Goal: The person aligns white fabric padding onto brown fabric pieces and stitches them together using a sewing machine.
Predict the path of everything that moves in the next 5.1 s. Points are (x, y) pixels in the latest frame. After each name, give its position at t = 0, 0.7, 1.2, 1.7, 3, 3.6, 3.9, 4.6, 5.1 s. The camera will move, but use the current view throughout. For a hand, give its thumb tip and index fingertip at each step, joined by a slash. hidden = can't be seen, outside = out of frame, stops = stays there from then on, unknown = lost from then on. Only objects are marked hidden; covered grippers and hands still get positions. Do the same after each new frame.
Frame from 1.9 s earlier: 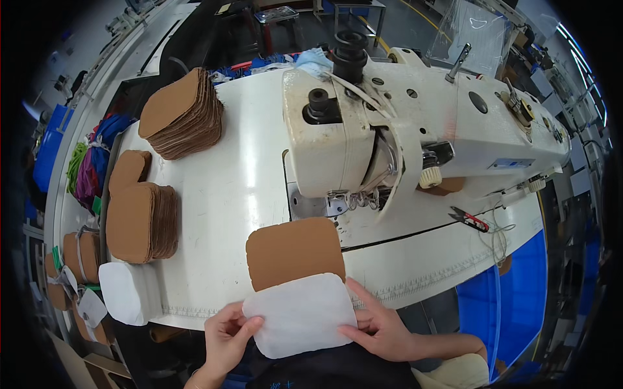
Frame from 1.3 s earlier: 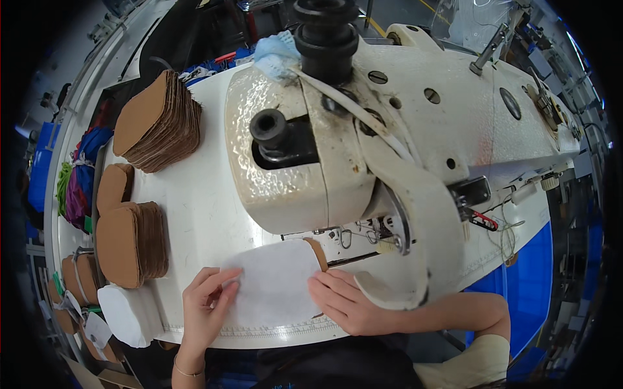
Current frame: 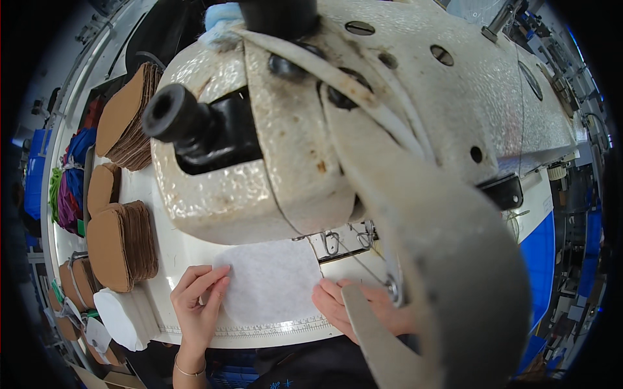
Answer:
brown fabric piece: (106, 249) (106, 249) (106, 249) (106, 249) (98, 240) (265, 325) (269, 299) (261, 302) (255, 304)
left hand: (224, 282)/(223, 268) (229, 282)/(228, 267) (234, 283)/(232, 266) (225, 283)/(225, 267) (101, 274)/(95, 267) (255, 304)/(254, 293) (273, 262)/(271, 253) (280, 255)/(281, 240) (274, 252)/(275, 237)
right hand: (347, 304)/(333, 286) (343, 305)/(330, 298) (345, 305)/(333, 299) (342, 317)/(333, 299) (292, 323)/(264, 296) (298, 339)/(283, 311) (335, 308)/(309, 293) (337, 305)/(319, 280) (338, 301)/(319, 275)

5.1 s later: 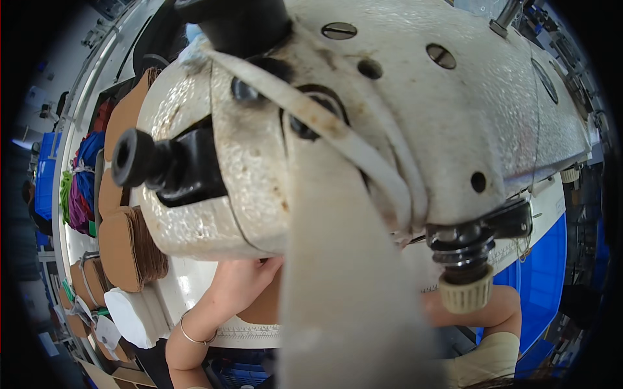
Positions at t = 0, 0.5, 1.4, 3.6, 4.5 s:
brown fabric piece: (263, 305) (275, 289) (292, 273) (285, 231) hidden
left hand: (282, 254)/(283, 239) (303, 279)/(305, 260) (298, 263)/(303, 236) (237, 276)/(244, 265) (276, 270)/(292, 258)
right hand: (345, 304)/(326, 278) (348, 303)/(340, 282) (342, 260)/(336, 252) (366, 270)/(334, 255) (354, 276)/(330, 263)

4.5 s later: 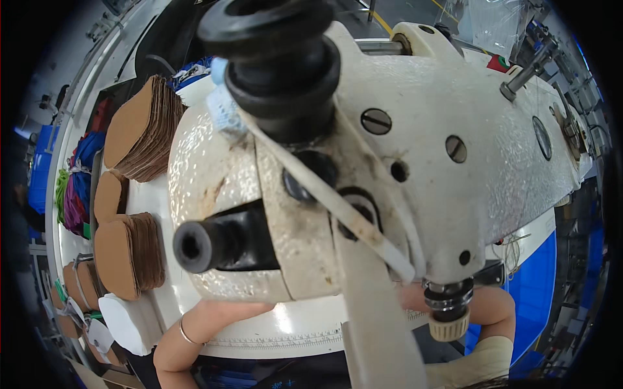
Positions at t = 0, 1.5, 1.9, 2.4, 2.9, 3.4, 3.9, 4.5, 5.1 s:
left hand: (272, 285)/(288, 274) (302, 283)/(319, 265) (282, 273)/(306, 261) (283, 272)/(303, 259) (286, 274)/(302, 262) (289, 270)/(303, 258) (294, 268)/(306, 256) (285, 269)/(297, 258) (280, 263)/(290, 254)
right hand: (347, 292)/(325, 279) (351, 265)/(338, 257) (349, 273)/(346, 266) (341, 260)/(340, 253) (351, 269)/(342, 262) (347, 268)/(336, 262) (347, 268)/(345, 267) (347, 272)/(344, 269) (350, 267)/(348, 263)

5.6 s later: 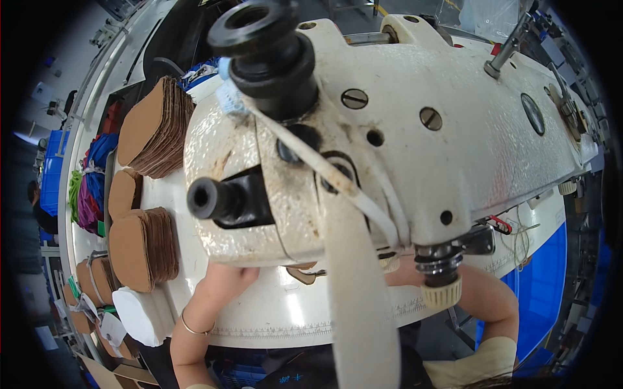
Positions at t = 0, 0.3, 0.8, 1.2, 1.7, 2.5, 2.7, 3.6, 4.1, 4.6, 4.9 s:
brown fabric piece: (299, 265) (280, 257) (103, 153) (148, 117) (140, 123) stops
brown fabric piece: hidden hidden (468, 194) (468, 194) (442, 188) (468, 195) (409, 273) (289, 277) (286, 274) stops
white fabric padding: (136, 316) (136, 316) (136, 316) (136, 316) (136, 316) (136, 316) (136, 316) (139, 313) (151, 305) (164, 328) (285, 333)
left hand: (269, 249)/(272, 235) (311, 327)/(290, 265) (91, 189)/(86, 173) (151, 141)/(152, 113) (147, 209)/(149, 178) (426, 201)/(437, 166) (357, 281)/(380, 247) (149, 325)/(142, 320) (155, 324)/(151, 319) (176, 352)/(163, 345) (238, 355)/(223, 291)
right hand: (362, 259)/(365, 251) (365, 248)/(357, 240) (368, 237)/(356, 230) (365, 241)/(353, 230) (446, 166)/(445, 147) (465, 209)/(469, 196) (391, 297)/(395, 277) (330, 306)/(307, 287) (198, 334)/(166, 325) (163, 349)/(158, 334) (278, 340)/(272, 331)

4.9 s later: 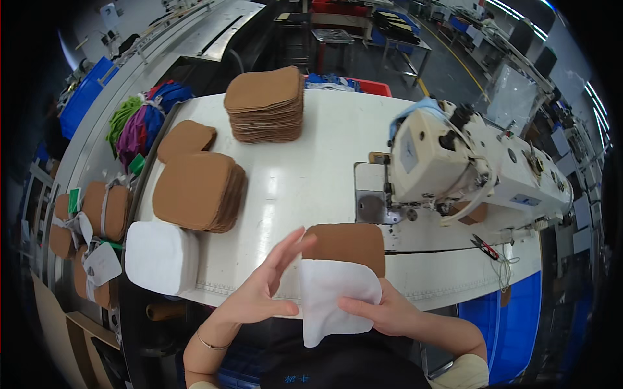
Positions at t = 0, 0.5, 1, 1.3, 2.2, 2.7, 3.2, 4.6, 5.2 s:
white fabric padding: (337, 299) (326, 306) (315, 267) (312, 276) (310, 278) (319, 279) (329, 283) (329, 272) (334, 267)
left hand: (306, 303)/(308, 241) (307, 297)/(305, 285) (298, 255)/(304, 245) (292, 258)/(298, 246) (296, 260)/(298, 247) (299, 257)/(304, 244) (302, 260)/(307, 246) (231, 242)/(232, 226) (193, 232)/(197, 220)
right hand: (339, 297)/(326, 295) (379, 323)/(378, 292) (376, 282)/(374, 267) (379, 300)/(373, 285) (384, 303)/(378, 286) (384, 300)/(378, 292) (385, 296)/(380, 290) (351, 288)/(355, 240) (358, 287)/(363, 237)

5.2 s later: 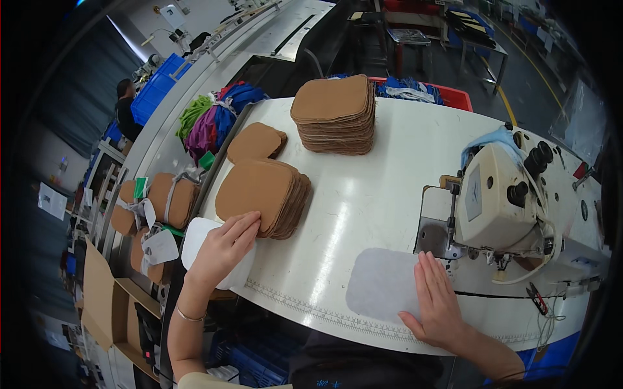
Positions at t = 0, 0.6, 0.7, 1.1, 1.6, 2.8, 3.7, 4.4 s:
brown fabric piece: (253, 194) (356, 301) (363, 322) (386, 301) (392, 295) (389, 287) (402, 283) (426, 283)
left hand: (251, 235)/(256, 225) (368, 324)/(375, 302) (376, 304)/(378, 281) (405, 272)/(406, 267) (405, 268)/(408, 261) (402, 287)/(424, 275) (403, 262)/(418, 251) (399, 292)/(419, 286)
right hand: (400, 316)/(418, 268) (372, 305)/(360, 303) (377, 316)/(365, 313) (414, 330)/(409, 308) (417, 321)/(420, 297) (423, 327)/(427, 307) (434, 290)/(435, 280) (432, 318)/(429, 297)

